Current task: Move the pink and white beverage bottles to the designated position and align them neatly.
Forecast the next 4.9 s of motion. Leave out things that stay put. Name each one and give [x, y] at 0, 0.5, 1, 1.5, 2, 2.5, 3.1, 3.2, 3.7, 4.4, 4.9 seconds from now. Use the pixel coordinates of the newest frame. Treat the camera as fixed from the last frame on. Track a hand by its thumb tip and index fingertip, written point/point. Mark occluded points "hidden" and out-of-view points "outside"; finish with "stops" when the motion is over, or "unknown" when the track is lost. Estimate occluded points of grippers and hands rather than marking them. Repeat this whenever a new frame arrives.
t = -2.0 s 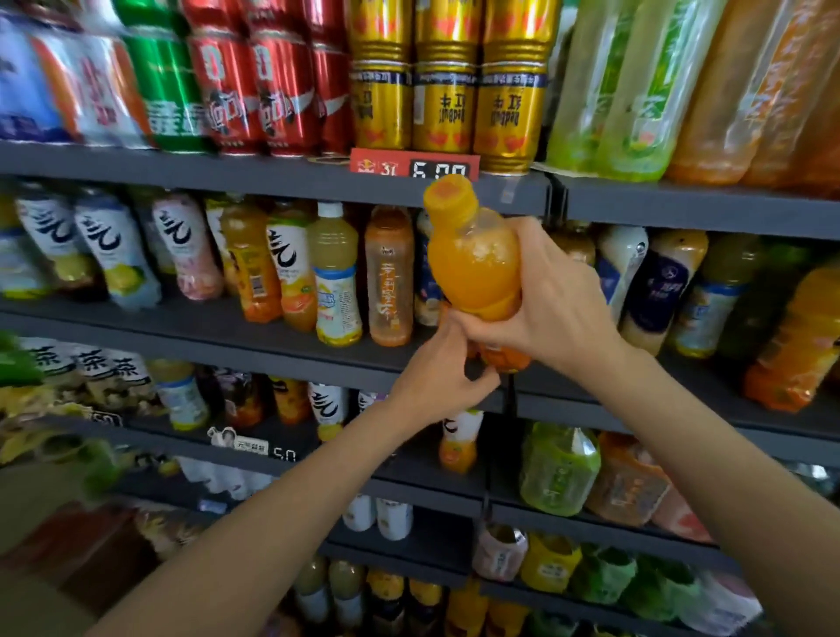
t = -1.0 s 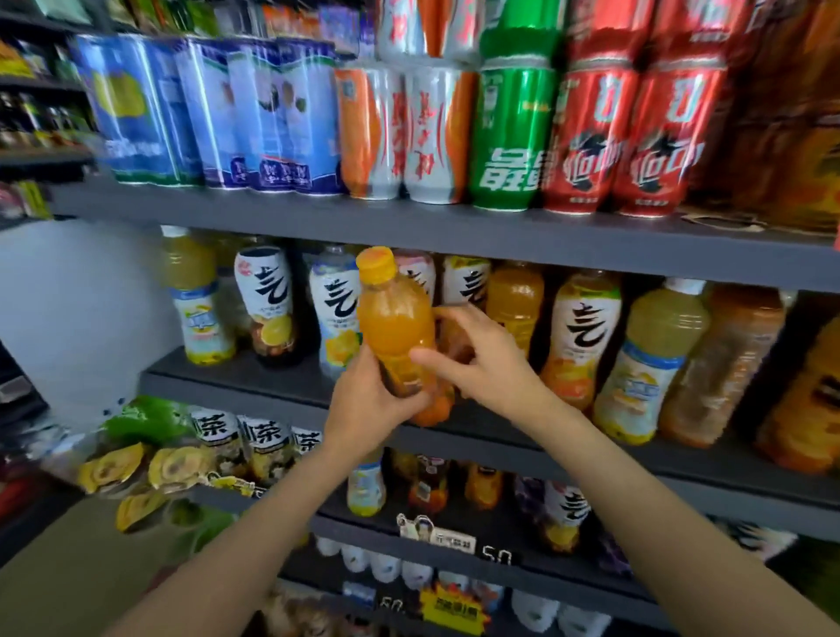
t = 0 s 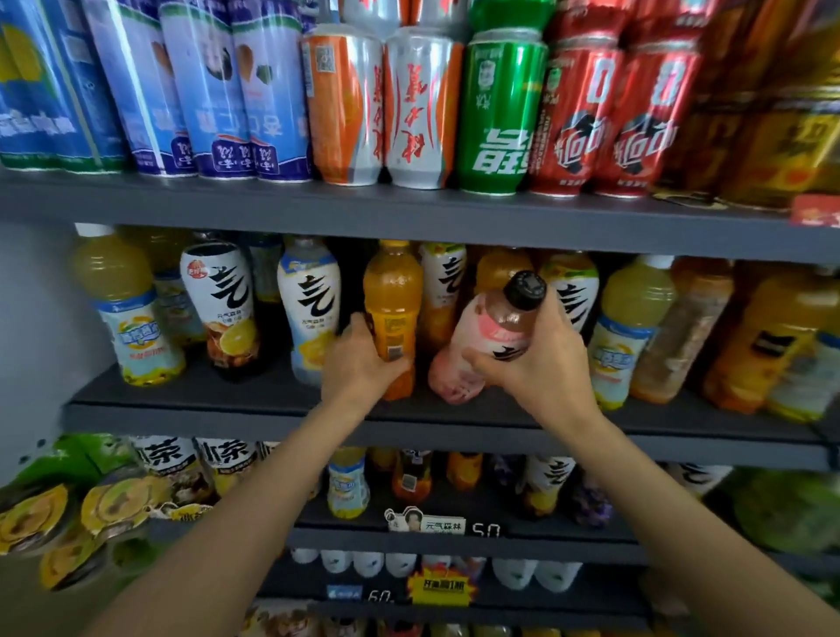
orange juice bottle with yellow cap: [392, 315] [401, 297] stops
pink and white bottle with black cap: [486, 339] [559, 418] [525, 503] [663, 535] [646, 494] [657, 490] [649, 488] stops
pale blue and white citrus soda bottle: [310, 309] [310, 309] [310, 309] [310, 309] [310, 309] [310, 309] [310, 309] [318, 307] [357, 348] [498, 498] [491, 482]
left hand: [411, 351]/[373, 328] [523, 468]/[502, 412] [457, 524]/[456, 484] [558, 530]/[568, 482] [564, 521]/[570, 471] [552, 516]/[559, 465] [308, 384]/[307, 357] [294, 378]/[289, 351] [310, 405]/[318, 382] [357, 475]/[338, 444] [367, 451]/[332, 431]
right hand: [462, 350]/[515, 287] [542, 431]/[562, 345] [518, 543]/[536, 493] [648, 547]/[695, 521] [650, 471]/[671, 465] [659, 500]/[681, 479] [356, 346]/[386, 320] [308, 316]/[363, 273] [334, 365]/[375, 313] [484, 523]/[515, 486] [486, 465]/[524, 456]

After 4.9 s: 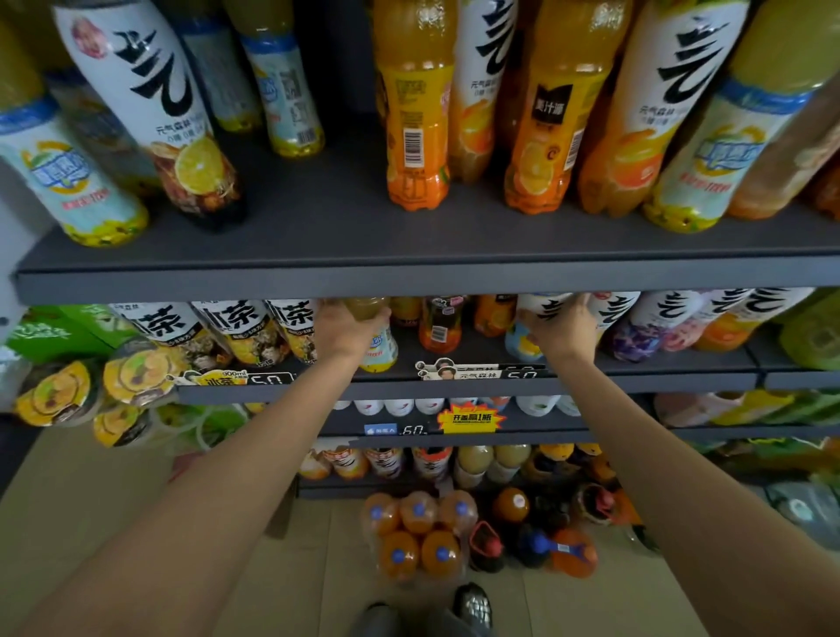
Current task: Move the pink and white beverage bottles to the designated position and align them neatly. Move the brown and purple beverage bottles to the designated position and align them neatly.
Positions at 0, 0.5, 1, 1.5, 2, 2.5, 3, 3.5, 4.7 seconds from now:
yellow drink bottle with white cap and blue label: [371, 332] [366, 344] [205, 245] [294, 134] [266, 118] [208, 96] [191, 95] stops
dark cola bottle with white label: [155, 112] [155, 112] [155, 112] [158, 98] [128, 125] [130, 129] [291, 279] [402, 334] [479, 325]
left hand: [387, 305]/[342, 286] [381, 367]/[340, 319] [152, 222]/[78, 168] [198, 134]/[128, 101] [172, 158]/[111, 120] [171, 178]/[120, 126] [312, 349]/[336, 281] [390, 384]/[388, 322] [445, 340]/[449, 329]
right hand: [521, 309]/[564, 296] [386, 398]/[399, 337] [158, 288]/[183, 218] [232, 162]/[295, 123] [220, 147]/[264, 109] [226, 166]/[250, 142] [221, 296]/[264, 255] [361, 362]/[412, 300] [474, 331]/[493, 352]

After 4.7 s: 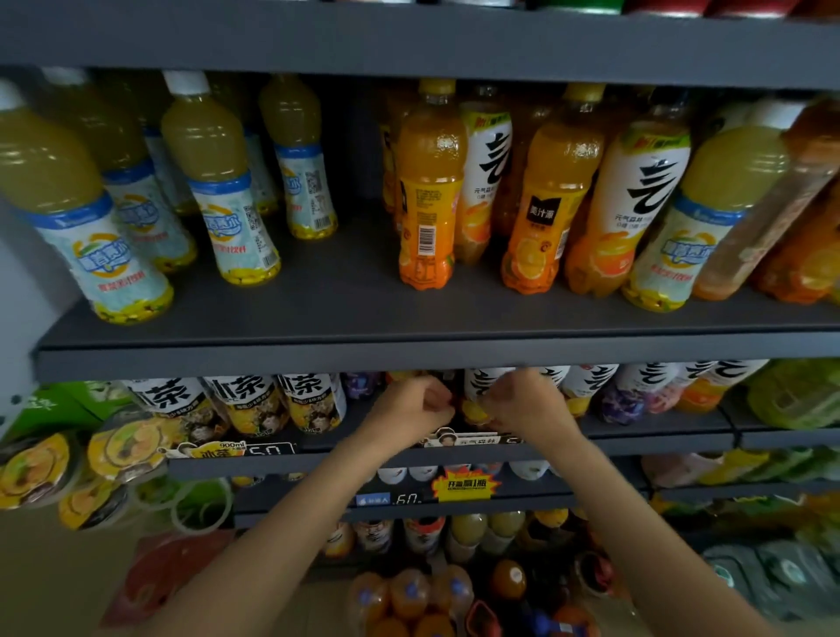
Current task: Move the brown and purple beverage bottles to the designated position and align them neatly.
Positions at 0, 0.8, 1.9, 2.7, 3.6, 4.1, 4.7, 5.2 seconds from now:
orange juice bottle with yellow cap: [429, 187] [396, 209] [385, 183] [381, 198] [381, 198] [381, 198] hidden hidden
orange soda bottle with white label: [482, 173] [482, 173] [505, 249] [369, 395] [368, 393] [363, 391] [363, 391] hidden
iced tea bottle with purple cap: [426, 397] [426, 397] [426, 397] [426, 397] [408, 393] [491, 419] outside outside
left hand: [452, 410]/[454, 398] [340, 298]/[317, 258] [396, 252]/[361, 202] [381, 415]/[349, 377] [366, 411]/[350, 405] [475, 484]/[479, 445] outside outside
right hand: [480, 400]/[499, 421] [364, 246]/[411, 236] [447, 322]/[479, 276] [379, 437]/[394, 407] [389, 409]/[431, 366] [468, 412]/[506, 358] outside outside

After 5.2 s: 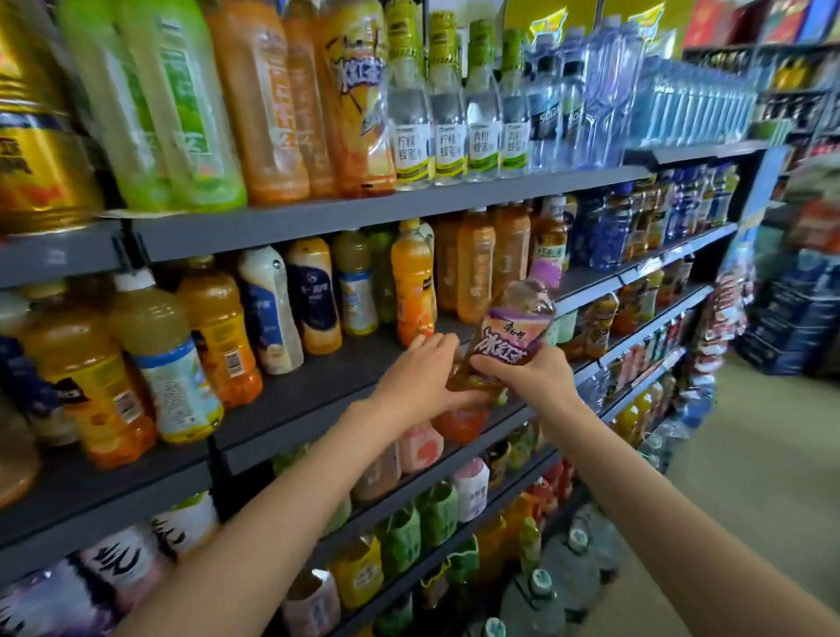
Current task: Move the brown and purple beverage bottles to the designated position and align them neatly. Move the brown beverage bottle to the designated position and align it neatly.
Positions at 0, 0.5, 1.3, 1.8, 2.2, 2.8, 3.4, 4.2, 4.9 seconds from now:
iced tea bottle with purple cap: [501, 352] [616, 243] [581, 239] [574, 241] [579, 241] [578, 249] [531, 252] [518, 257] [524, 250]
brown hawthorn juice bottle with white cap: [550, 239] [550, 239] [550, 239] [550, 239] [550, 239] [550, 239] [550, 239] [553, 244] [585, 242]
left hand: [488, 391]/[458, 357] [539, 278]/[522, 259] [521, 261]/[490, 253] [520, 260]/[484, 258] [516, 263]/[486, 261] [507, 265]/[482, 261] [551, 270]/[523, 245] [541, 264]/[511, 255] [544, 253]/[514, 242]
right hand: [467, 358]/[495, 343] [594, 254]/[623, 243] [577, 246]/[586, 236] [569, 247]/[584, 242] [573, 248]/[590, 243] [584, 263]/[579, 251] [534, 262]/[533, 252] [549, 248]/[559, 233] [580, 258]/[581, 233]

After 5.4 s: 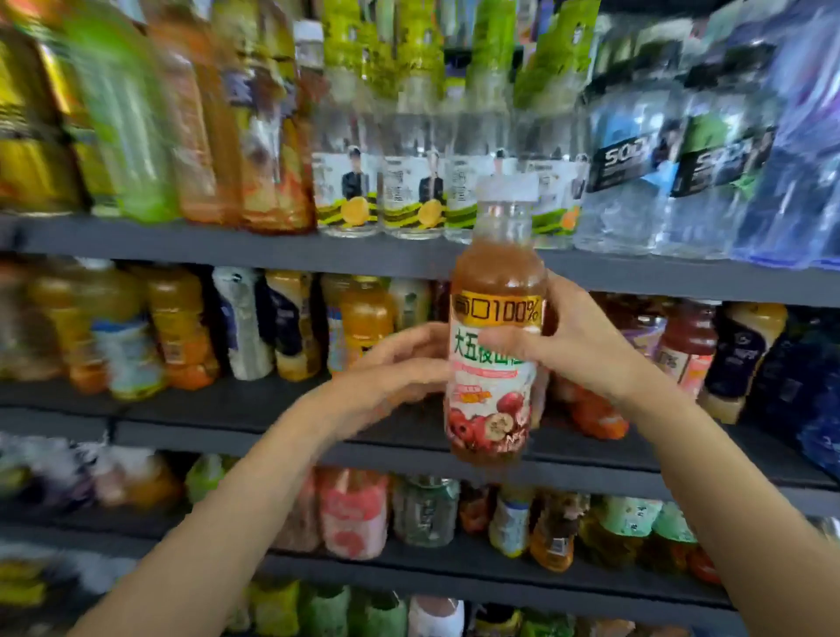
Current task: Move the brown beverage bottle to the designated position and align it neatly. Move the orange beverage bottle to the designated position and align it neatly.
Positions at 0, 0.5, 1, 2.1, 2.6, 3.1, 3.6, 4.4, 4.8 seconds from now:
brown hawthorn juice bottle with white cap: [495, 322] [49, 178] [115, 53] [148, 78] [154, 108] [160, 121] stops
amber tea bottle with white cap: [197, 112] [197, 112] [197, 112] [159, 101] [31, 89] outside [209, 342] [225, 337] [223, 337]
orange juice bottle with yellow cap: [181, 328] [181, 328] [181, 328] [181, 328] [181, 328] [181, 328] [181, 328] [139, 336] [138, 331]
left hand: [456, 379]/[472, 339] [139, 269]/[123, 207] [108, 107]/[98, 81] [178, 147]/[95, 82] [47, 114]/outside [17, 332]/outside [137, 346]/[130, 299] [133, 350]/[109, 296] [130, 338]/[104, 289]
right hand: [472, 337]/[481, 290] [43, 230]/[111, 168] [95, 73]/[208, 60] [104, 89]/[207, 71] [102, 102]/[202, 91] outside/[17, 275] [172, 352]/[239, 320] [198, 335]/[255, 316] [196, 337]/[259, 318]

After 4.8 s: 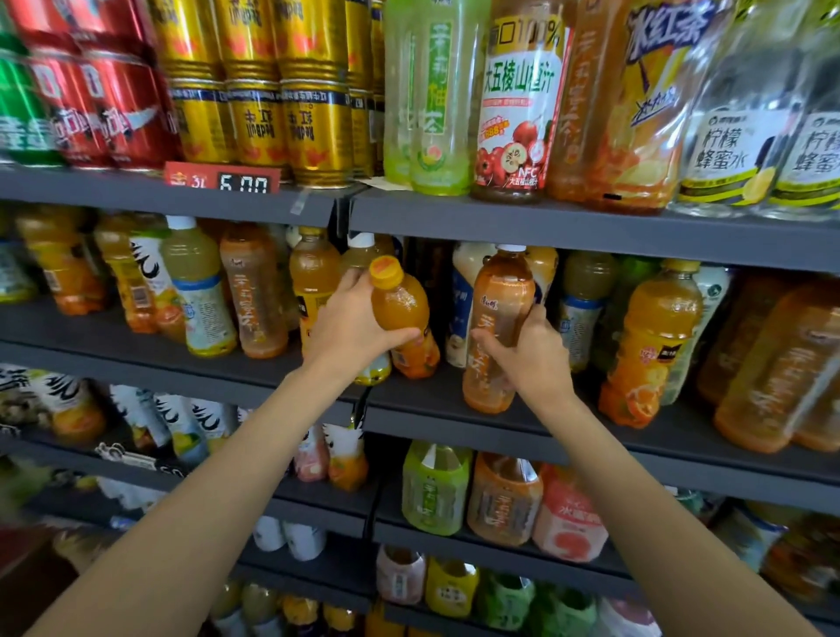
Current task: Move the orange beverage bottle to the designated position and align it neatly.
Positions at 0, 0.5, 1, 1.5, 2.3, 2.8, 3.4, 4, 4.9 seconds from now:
amber tea bottle with white cap: [499, 328] [436, 310] [422, 271] [312, 266] hidden hidden hidden hidden hidden
orange juice bottle with yellow cap: [404, 318] [381, 324] [386, 323] [235, 331] [56, 266] [80, 264] stops
yellow drink bottle with white cap and blue label: [199, 289] [199, 289] [199, 289] [199, 289] [199, 289] [199, 289] [111, 296] outside outside
left hand: [421, 327]/[382, 272] [407, 319]/[369, 272] [411, 322]/[384, 262] [249, 302]/[241, 256] [67, 248]/[39, 214] [85, 255]/[54, 214] [101, 348]/[107, 291] outside [47, 281]/[54, 258]
right hand: [474, 328]/[524, 309] [426, 326]/[451, 325] [431, 296]/[427, 316] [218, 341]/[255, 296] [104, 301]/[112, 298] [162, 270]/[198, 242] [87, 298]/[124, 246] outside [125, 291]/[110, 287]

